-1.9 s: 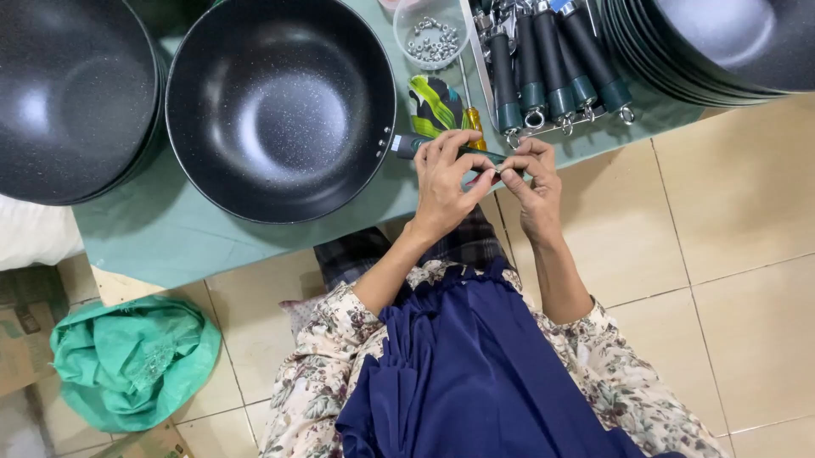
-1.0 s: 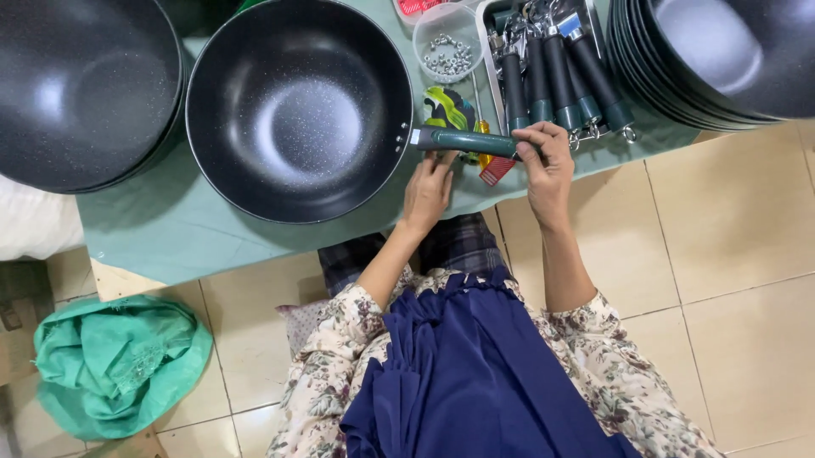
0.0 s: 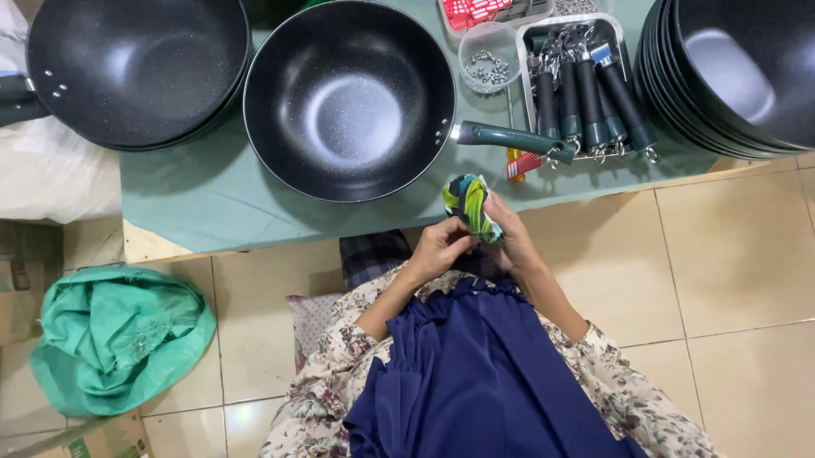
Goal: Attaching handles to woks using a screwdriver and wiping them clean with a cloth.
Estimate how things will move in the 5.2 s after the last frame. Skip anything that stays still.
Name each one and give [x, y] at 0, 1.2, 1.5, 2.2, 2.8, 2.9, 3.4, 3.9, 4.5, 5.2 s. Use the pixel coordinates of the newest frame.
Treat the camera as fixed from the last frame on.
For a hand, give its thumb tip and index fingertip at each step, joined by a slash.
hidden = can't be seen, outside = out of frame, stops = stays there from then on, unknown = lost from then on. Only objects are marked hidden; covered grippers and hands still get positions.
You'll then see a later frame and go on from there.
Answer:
green wok with black interior and handle: [349, 100] [349, 103] [350, 104] [349, 100] [350, 102] [351, 102] [348, 100] [349, 97] [352, 84] [375, 97]
green patterned cloth: [472, 206] [523, 136] [478, 131] [495, 128] [477, 129] [508, 131] [469, 128] [469, 134] [462, 179] [356, 156]
left hand: [477, 238]/[477, 236] [472, 167]/[469, 147] [472, 168]/[469, 147] [464, 167]/[465, 145] [462, 167]/[462, 146] [464, 167]/[463, 144] [464, 165]/[464, 140] [459, 165]/[457, 152] [421, 200]/[418, 197] [234, 189]/[236, 178]
right hand: [484, 198]/[475, 187] [501, 149]/[493, 99] [475, 151]/[460, 105] [495, 154]/[481, 100] [481, 151]/[460, 108] [508, 154]/[492, 108] [472, 151]/[452, 106] [459, 153]/[449, 107] [447, 196]/[428, 145] [354, 181]/[344, 168]

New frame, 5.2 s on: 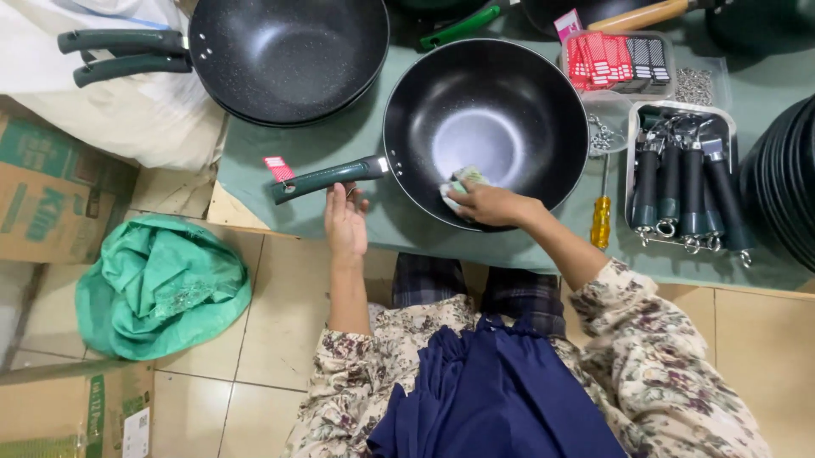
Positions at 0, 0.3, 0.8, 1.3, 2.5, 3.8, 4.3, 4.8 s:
green wok with black interior and handle: [485, 135] [492, 140] [492, 150] stops
green patterned cloth: [462, 187] [525, 123] [495, 173] [430, 178] [515, 171] [448, 193] [420, 187] [567, 125]
left hand: [338, 188]/[340, 178] [345, 164]/[340, 152] [339, 145]/[341, 140] [357, 152]/[351, 145] [374, 151]/[357, 143] [379, 149]/[363, 143] stops
right hand: [454, 210]/[444, 194] [507, 149]/[503, 121] [496, 210]/[474, 178] [425, 209]/[411, 176] [500, 204]/[491, 168] [430, 216]/[426, 197] [408, 201]/[397, 173] [551, 157]/[540, 138]

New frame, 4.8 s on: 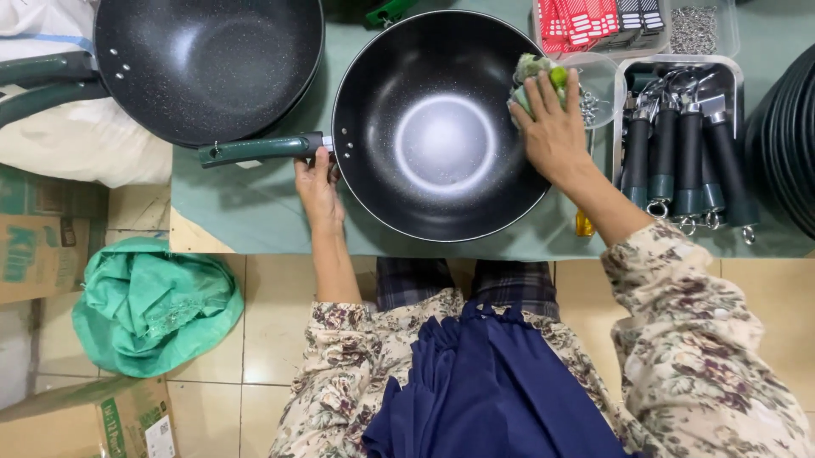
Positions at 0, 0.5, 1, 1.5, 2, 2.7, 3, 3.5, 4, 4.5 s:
green patterned cloth: [537, 84] [482, 177] [417, 86] [396, 155] [485, 39] [450, 108] [477, 173] [353, 111] [333, 117] [407, 197]
left hand: [323, 148]/[312, 139] [457, 179]/[453, 149] [437, 120]/[439, 87] [411, 191]/[417, 161] [506, 84]/[509, 34] [482, 140]/[476, 107] [493, 203]/[498, 178] [376, 152]/[371, 133] [359, 150]/[357, 124] [424, 214]/[427, 204]
right hand: [522, 124]/[510, 102] [489, 180]/[482, 151] [531, 171]/[528, 157] [532, 167]/[525, 155] [535, 165]/[528, 153] [533, 164]/[525, 154] [532, 165]/[527, 156] [529, 168]/[522, 162] stops

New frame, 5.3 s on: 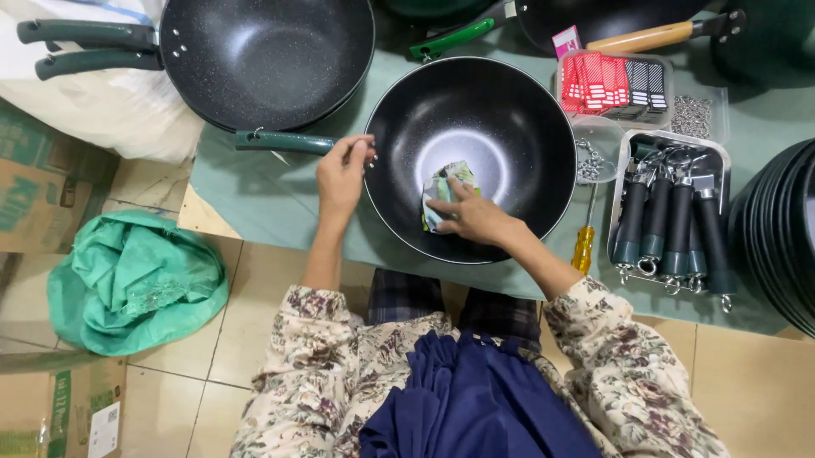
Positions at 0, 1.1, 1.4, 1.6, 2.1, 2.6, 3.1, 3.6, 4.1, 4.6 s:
green wok with black interior and handle: [469, 159] [462, 163] [466, 152] [470, 98] [481, 82] [450, 199] [450, 182] stops
green patterned cloth: [448, 195] [518, 72] [534, 54] [580, 8] [619, 96] [521, 265] [430, 217] [442, 93] [485, 181] [487, 112]
left hand: [361, 144]/[371, 137] [323, 152]/[334, 155] [326, 159]/[334, 158] [328, 137]/[342, 144] [312, 103]/[324, 111] [326, 181]/[350, 173] [326, 176]/[354, 164] [328, 180]/[360, 171] stops
right hand: [438, 228]/[430, 206] [518, 94]/[518, 60] [528, 78]/[534, 46] [560, 26]/outside [603, 102]/[622, 105] [509, 281]/[514, 267] [394, 247]/[383, 227] [411, 95]/[417, 89] [453, 199]/[459, 176] [454, 120]/[464, 103]

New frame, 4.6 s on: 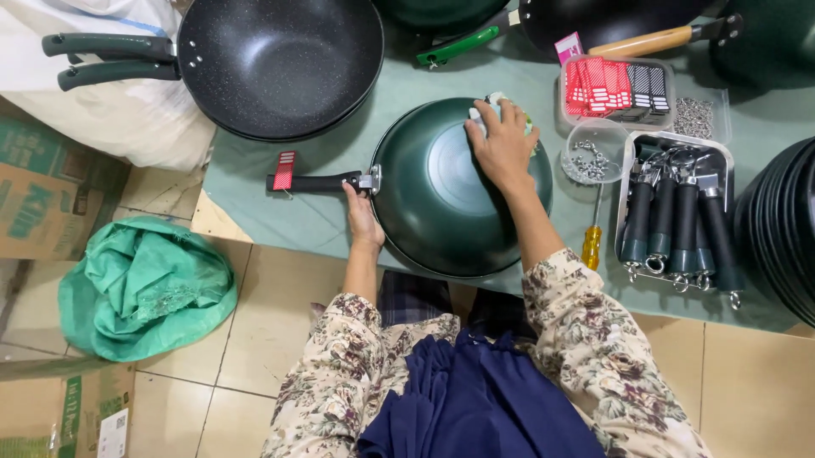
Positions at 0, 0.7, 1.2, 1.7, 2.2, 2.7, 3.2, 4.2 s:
green wok with black interior and handle: [461, 188] [460, 183] [461, 189] [464, 181] [461, 180] [458, 173] stops
green patterned cloth: [499, 113] [540, 163] [465, 101] [423, 184] [487, 175] [466, 226] [521, 123] [455, 99]
left hand: [344, 182]/[372, 171] [347, 178]/[372, 171] [348, 186]/[378, 172] [347, 178]/[375, 173] [345, 177]/[372, 171] [344, 173]/[373, 167] [344, 177]/[372, 165] [339, 166]/[365, 171]
right hand: [468, 122]/[476, 105] [526, 164]/[535, 145] [411, 107]/[420, 106] [394, 217]/[392, 202] [452, 193]/[458, 174] [430, 248]/[429, 230] [529, 98]/[519, 102] [429, 119]/[429, 103]

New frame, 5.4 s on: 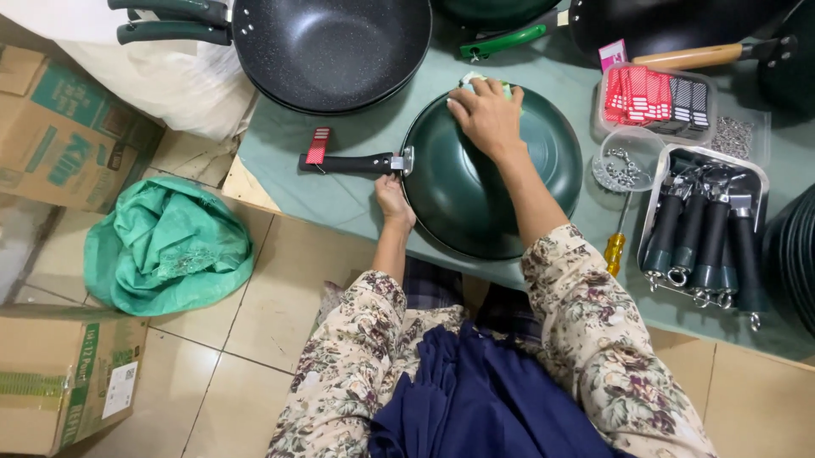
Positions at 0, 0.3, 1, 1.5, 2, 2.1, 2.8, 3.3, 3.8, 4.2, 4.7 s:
green wok with black interior and handle: [490, 172] [488, 169] [488, 172] [494, 174] [491, 175] [490, 178] [519, 163] [589, 113] [521, 141] [492, 172] [490, 176]
green patterned cloth: [484, 88] [454, 164] [509, 154] [520, 81] [552, 91] [554, 91] [543, 41] [560, 42] [512, 188] [496, 267] [492, 262]
left hand: [387, 174]/[399, 153] [377, 165]/[397, 158] [369, 158]/[372, 156] [416, 127]/[394, 150] [401, 180]/[394, 170] [400, 186]/[393, 177] [409, 171]/[394, 170] [437, 115]/[443, 108] [401, 129]/[411, 127] [379, 186]/[392, 170] [398, 211]/[385, 193]
right hand: [449, 102]/[453, 97] [428, 197]/[423, 179] [471, 185]/[473, 163] [496, 89]/[495, 79] [546, 80]/[543, 80] [548, 79]/[545, 82] [518, 58]/[517, 42] [474, 98]/[527, 73] [505, 201]/[521, 178] [487, 268]/[491, 267] [473, 270]/[480, 255]

